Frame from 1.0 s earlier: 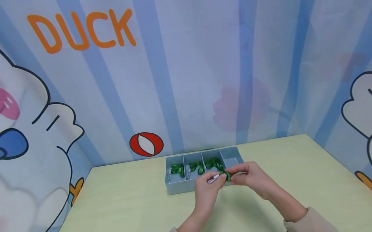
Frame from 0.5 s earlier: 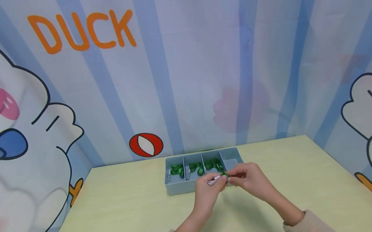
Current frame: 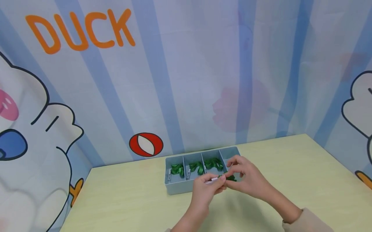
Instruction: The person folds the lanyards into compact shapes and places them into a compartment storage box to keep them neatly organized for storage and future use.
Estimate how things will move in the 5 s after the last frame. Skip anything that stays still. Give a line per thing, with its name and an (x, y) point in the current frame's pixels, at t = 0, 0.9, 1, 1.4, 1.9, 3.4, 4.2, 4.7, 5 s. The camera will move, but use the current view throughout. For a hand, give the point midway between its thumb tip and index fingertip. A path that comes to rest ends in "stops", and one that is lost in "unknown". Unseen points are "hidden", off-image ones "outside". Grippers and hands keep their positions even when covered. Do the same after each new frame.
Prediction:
green lanyard with white clip: (228, 178) (227, 180) (228, 181) (229, 182) (230, 187) (229, 181) (227, 165) (230, 158) (231, 156)
left hand: (221, 172) (220, 173) (220, 173) (222, 176) (224, 182) (222, 176) (220, 162) (223, 155) (225, 153)
right hand: (220, 175) (226, 175) (227, 175) (229, 174) (229, 178) (239, 157) stops

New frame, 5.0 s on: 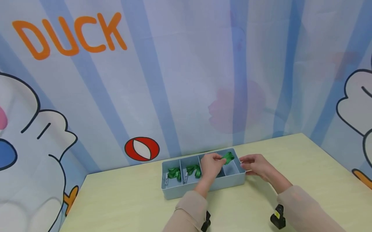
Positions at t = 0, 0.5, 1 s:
left hand: (222, 155) (224, 156) (228, 159)

